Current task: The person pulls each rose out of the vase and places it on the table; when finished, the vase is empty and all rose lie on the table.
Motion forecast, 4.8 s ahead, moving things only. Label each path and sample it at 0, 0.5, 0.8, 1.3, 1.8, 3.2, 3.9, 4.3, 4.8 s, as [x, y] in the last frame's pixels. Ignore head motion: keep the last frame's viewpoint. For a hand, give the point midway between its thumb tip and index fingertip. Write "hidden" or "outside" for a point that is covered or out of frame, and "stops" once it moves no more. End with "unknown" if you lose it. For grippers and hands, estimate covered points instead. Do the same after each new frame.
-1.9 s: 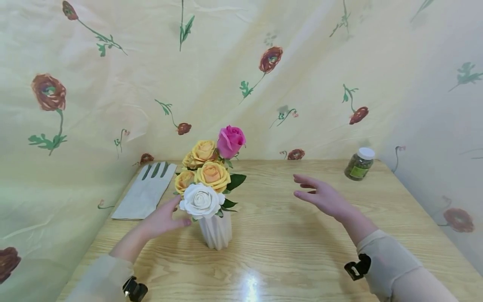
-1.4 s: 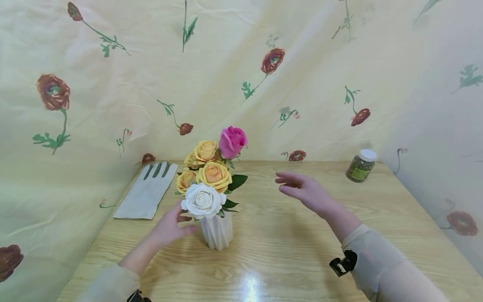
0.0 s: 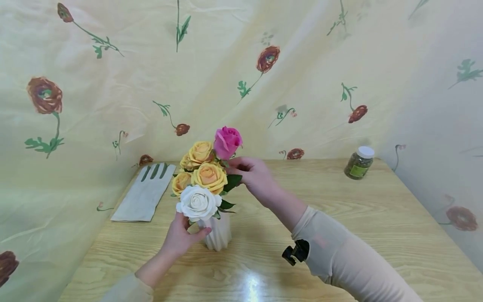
pink rose: [228, 142] [227, 142] [229, 138] [250, 120] [301, 99] [288, 137] [258, 168] [249, 181] [249, 189]
right hand: [233, 168] [231, 167] [231, 164] [243, 144] [283, 121] [287, 156] [262, 186] [257, 197] [256, 204]

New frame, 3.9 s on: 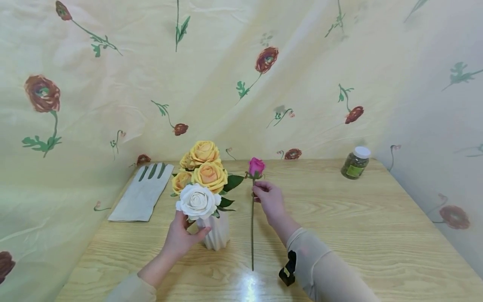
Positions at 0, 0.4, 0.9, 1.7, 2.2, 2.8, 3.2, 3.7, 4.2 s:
pink rose: [257, 168] [248, 180] [247, 189] [245, 191] [248, 194] stops
right hand: [261, 186] [255, 196] [254, 203] [256, 200] [251, 189] [245, 189] [245, 191] [234, 199] [224, 200]

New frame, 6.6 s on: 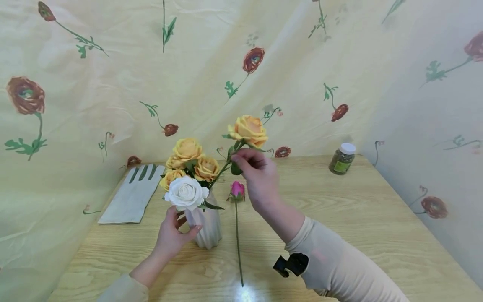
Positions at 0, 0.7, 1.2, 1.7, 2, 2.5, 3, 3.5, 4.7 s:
yellow rose: [248, 132] [285, 129] [299, 125] [326, 132] [328, 137] [295, 155] [275, 167] [267, 178] [256, 188]
right hand: [245, 155] [271, 150] [283, 145] [309, 144] [312, 150] [291, 172] [276, 185] [267, 194] [261, 204]

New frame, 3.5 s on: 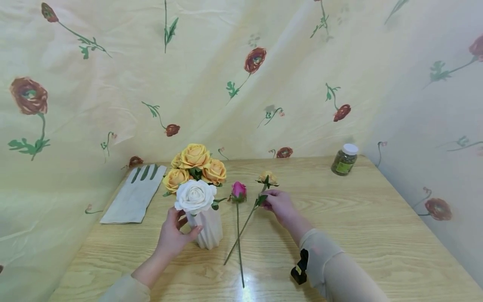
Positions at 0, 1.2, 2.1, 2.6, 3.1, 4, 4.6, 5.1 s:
yellow rose: [268, 179] [257, 189] hidden hidden [256, 188] stops
right hand: [269, 195] [262, 204] [251, 186] [233, 185] [225, 186] [219, 177] [221, 175] [219, 170]

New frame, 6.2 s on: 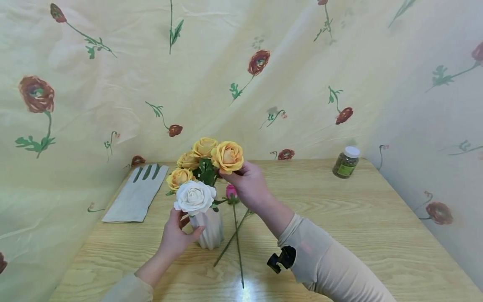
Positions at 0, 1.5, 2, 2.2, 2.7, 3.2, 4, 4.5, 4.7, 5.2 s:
yellow rose: [228, 157] [302, 118] [322, 118] [322, 121] [302, 146] [285, 165] [274, 186] [269, 192] [269, 191] hidden
right hand: [228, 165] [288, 131] [307, 128] [309, 131] [297, 157] [284, 179] [278, 198] [273, 202] [272, 203] [267, 189]

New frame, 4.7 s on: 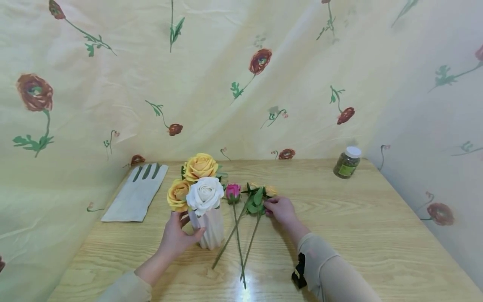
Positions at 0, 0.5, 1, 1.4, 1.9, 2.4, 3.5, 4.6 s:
yellow rose: [202, 166] [202, 166] [202, 166] [202, 166] [202, 166] [201, 166] [205, 160] [219, 154]
right hand: [273, 203] [268, 189] [241, 184] [230, 177] [226, 178] [224, 183] [221, 184] [226, 172]

